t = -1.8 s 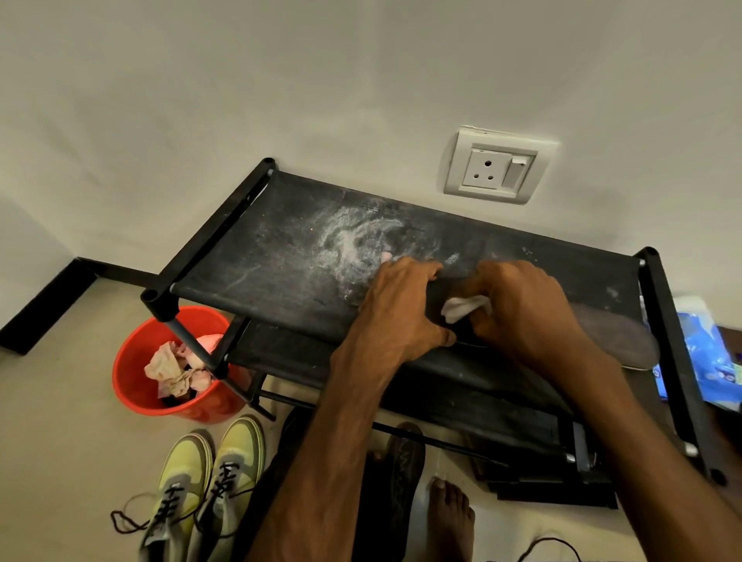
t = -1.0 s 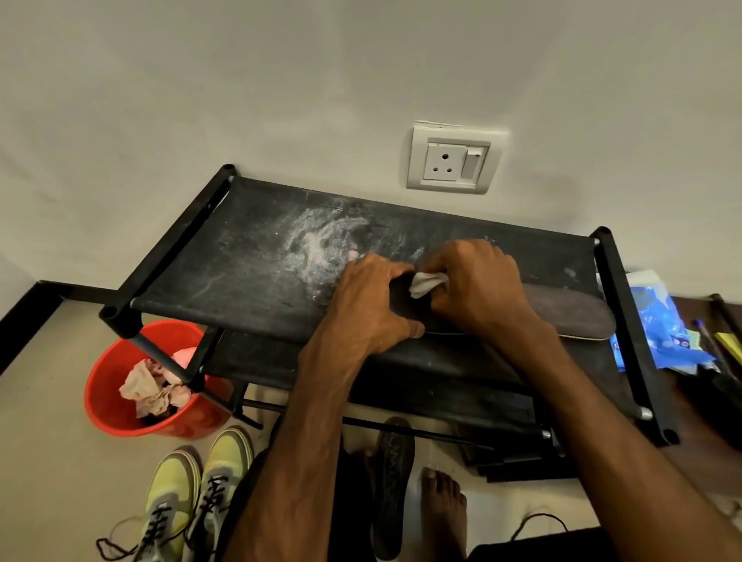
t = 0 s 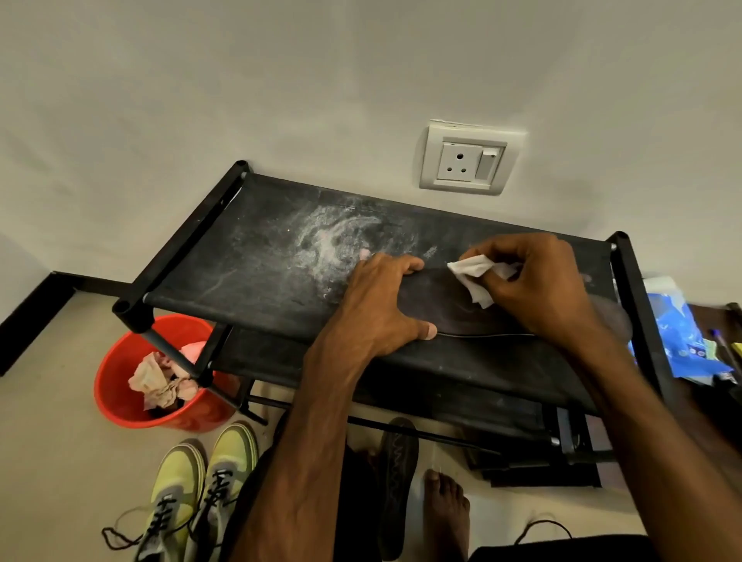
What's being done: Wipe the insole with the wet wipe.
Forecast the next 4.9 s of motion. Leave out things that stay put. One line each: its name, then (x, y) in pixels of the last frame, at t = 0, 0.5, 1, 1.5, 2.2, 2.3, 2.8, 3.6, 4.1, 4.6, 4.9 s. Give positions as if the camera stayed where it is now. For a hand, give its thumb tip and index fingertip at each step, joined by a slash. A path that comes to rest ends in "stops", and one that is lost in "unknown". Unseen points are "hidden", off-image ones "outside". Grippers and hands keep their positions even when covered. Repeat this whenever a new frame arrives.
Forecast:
white wet wipe: (478, 276) (441, 287) (434, 300) (429, 309) (476, 290) (477, 276) (496, 258) (456, 278) (481, 317) (456, 269) (479, 317)
left hand: (438, 329)/(420, 257) (436, 329)/(405, 250) (418, 327)/(403, 251) (410, 323)/(397, 247) (436, 329)/(403, 248) (439, 328)/(407, 250) (459, 324)/(432, 240) (454, 333)/(430, 246) (452, 334)/(426, 253) (451, 333)/(424, 251) (451, 334)/(422, 248)
right hand: (475, 271)/(461, 260) (440, 296)/(416, 279) (422, 318)/(401, 311) (417, 320)/(405, 323) (476, 281)/(462, 263) (486, 272)/(475, 247) (511, 260)/(493, 226) (450, 279)/(430, 263) (476, 320)/(455, 312) (444, 271)/(434, 260) (468, 321)/(451, 311)

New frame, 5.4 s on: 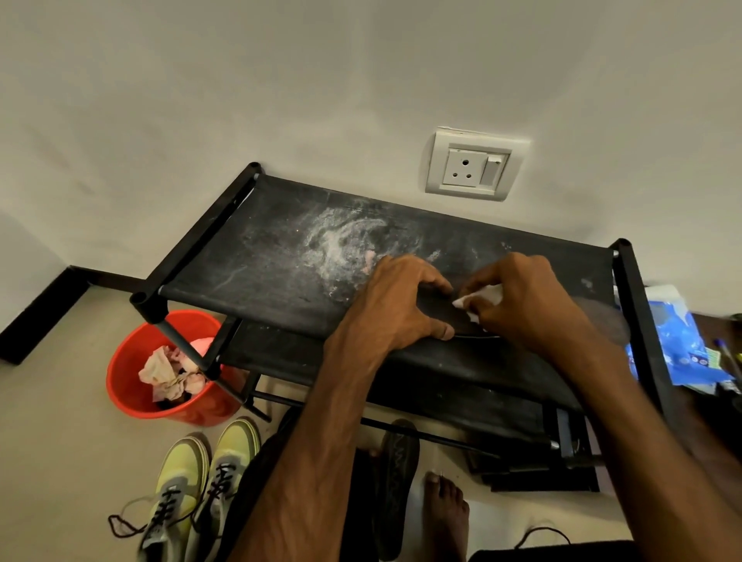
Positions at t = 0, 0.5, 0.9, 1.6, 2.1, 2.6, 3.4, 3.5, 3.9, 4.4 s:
dark grey-brown insole: (508, 309) (509, 307) (505, 308) (497, 308) (497, 306) (492, 294) (491, 313) (490, 314) stops
white wet wipe: (478, 301) (474, 284) (487, 311) (493, 301) (504, 308) (501, 285) (493, 282) (488, 282) (485, 305) (472, 303)
left hand: (453, 328)/(451, 282) (455, 328)/(444, 275) (454, 330)/(436, 265) (454, 329)/(438, 266) (453, 328)/(440, 263) (446, 323)/(435, 257) (459, 338)/(455, 258) (458, 337)/(452, 262) (456, 338)/(450, 269) (459, 339)/(450, 273)
right hand: (468, 303)/(457, 291) (459, 285)/(457, 274) (473, 306)/(458, 301) (480, 298)/(464, 293) (483, 305)/(477, 298) (509, 282)/(487, 274) (488, 284)/(481, 259) (484, 284)/(474, 262) (478, 310)/(460, 300) (464, 311)/(446, 294)

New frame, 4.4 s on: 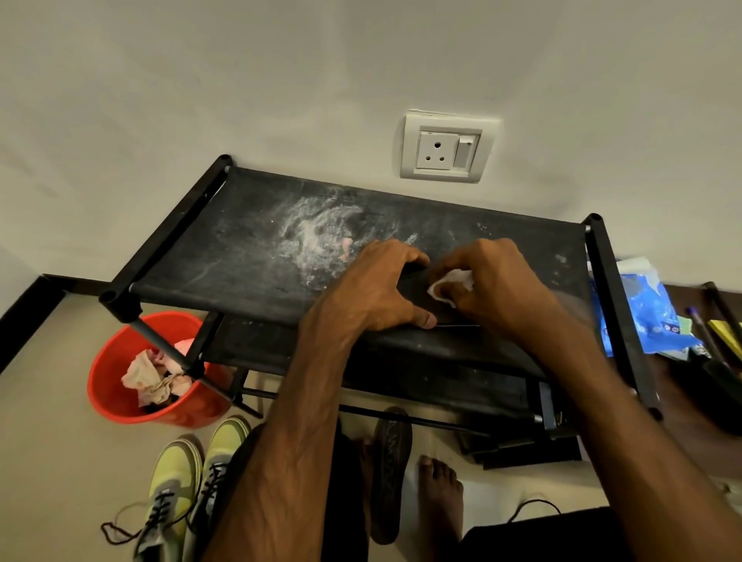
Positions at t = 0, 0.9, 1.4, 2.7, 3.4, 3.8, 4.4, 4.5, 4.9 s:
dark grey-brown insole: (463, 297) (464, 298) (468, 296) (464, 293) (480, 291) (472, 298) (463, 300) stops
white wet wipe: (450, 285) (488, 312) (457, 277) (485, 256) (493, 259) (473, 279) (481, 312) (477, 304) (469, 269)
left hand: (437, 321)/(427, 256) (436, 323)/(428, 258) (435, 321)/(425, 253) (437, 321)/(429, 248) (461, 323)/(450, 246) (453, 314)/(442, 258) stops
right hand: (442, 293)/(424, 278) (473, 319)/(459, 311) (449, 284)/(435, 278) (477, 258)/(464, 251) (496, 255)/(478, 255) (468, 285)/(454, 280) (471, 321)/(452, 320) (472, 308)/(452, 308) (467, 266)/(451, 261)

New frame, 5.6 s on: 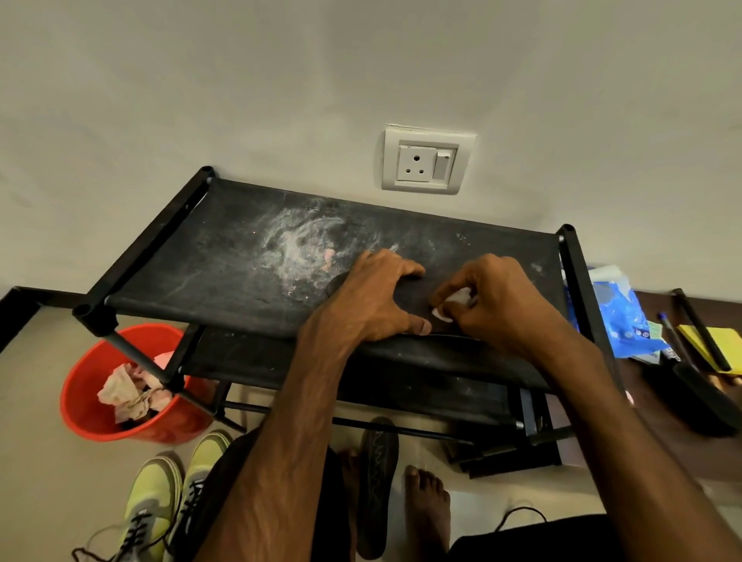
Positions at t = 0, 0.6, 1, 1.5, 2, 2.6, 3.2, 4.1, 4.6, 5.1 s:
dark grey-brown insole: (442, 306) (443, 305) (438, 304) (431, 303) (423, 305) stops
white wet wipe: (453, 302) (466, 315) (494, 275) (479, 278) (457, 285) (456, 315) (446, 277) (449, 309) (468, 265) (470, 288)
left hand: (432, 325)/(424, 263) (431, 326)/(420, 263) (412, 318)/(414, 262) (433, 330)/(435, 267) (424, 317)/(422, 268) (423, 320)/(420, 271) (425, 318)/(422, 269) (422, 320)/(421, 268) (424, 317)/(422, 268) (440, 328)/(432, 270)
right hand: (443, 308)/(429, 302) (455, 324)/(434, 326) (485, 272)/(477, 264) (473, 279)/(464, 264) (456, 286)/(443, 275) (447, 321)/(433, 316) (442, 282)/(428, 276) (450, 312)/(426, 309) (463, 266)/(453, 262) (466, 287)/(451, 283)

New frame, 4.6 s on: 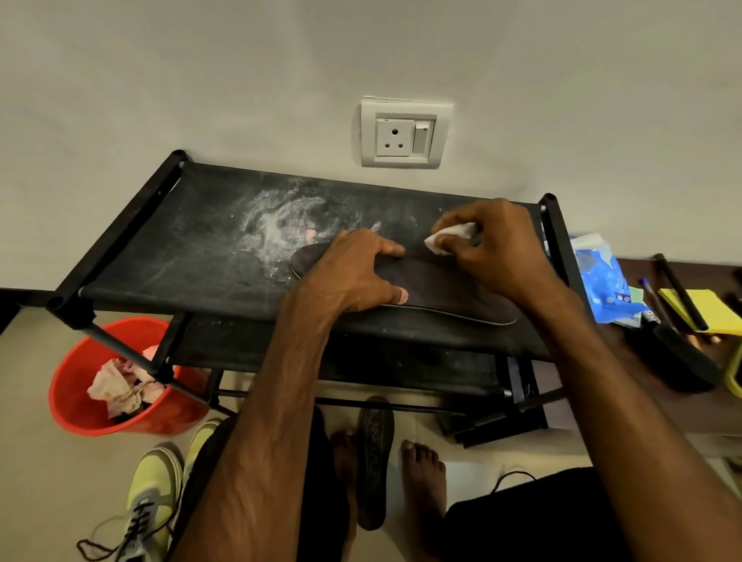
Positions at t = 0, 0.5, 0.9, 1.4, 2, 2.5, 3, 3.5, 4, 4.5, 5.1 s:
dark grey-brown insole: (405, 283) (405, 282) (404, 283) (405, 284) (406, 284) (405, 286) (403, 283) (386, 278) stops
white wet wipe: (450, 238) (453, 260) (448, 286) (460, 263) (458, 266) (450, 281) (457, 241) (475, 242) (446, 274) (490, 298) (472, 275)
left hand: (408, 292)/(404, 243) (424, 302)/(414, 244) (424, 306)/(412, 246) (422, 309)/(414, 248) (422, 309)/(413, 249) (421, 307)/(412, 246) (421, 307)/(413, 248) (416, 296)/(411, 236) (430, 301)/(421, 250) stops
right hand: (445, 238)/(435, 235) (448, 259)/(434, 257) (436, 292)/(425, 292) (456, 267)/(440, 262) (452, 273)/(436, 268) (441, 292)/(426, 289) (448, 246)/(438, 243) (474, 243)/(456, 239) (437, 280)/(424, 277) (476, 304)/(476, 302) (458, 278)/(457, 276)

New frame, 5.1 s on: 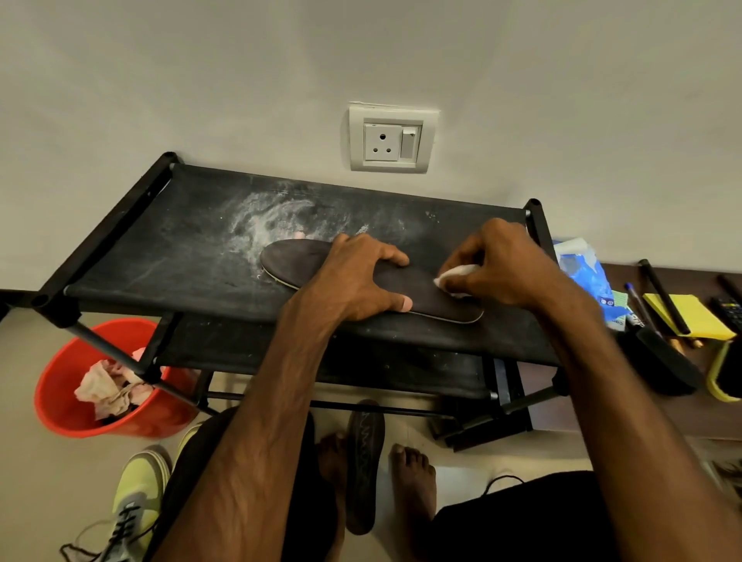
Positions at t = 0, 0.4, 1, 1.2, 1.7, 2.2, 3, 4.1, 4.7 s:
white wet wipe: (457, 278) (464, 303) (452, 292) (428, 264) (457, 302) (444, 266) (479, 305) (468, 299) (438, 279)
left hand: (414, 301)/(409, 254) (413, 303)/(408, 254) (414, 302)/(409, 252) (415, 304)/(409, 254) (414, 302)/(407, 253) (415, 303)/(404, 253) (416, 303)/(405, 253) (398, 302)/(407, 252) (399, 304)/(408, 254)
right hand: (443, 281)/(441, 278) (453, 311)/(452, 309) (438, 301)/(434, 295) (413, 268)/(410, 264) (442, 317)/(438, 310) (437, 278)/(421, 268) (472, 321)/(459, 317) (459, 313)/(450, 310) (428, 293)/(418, 293)

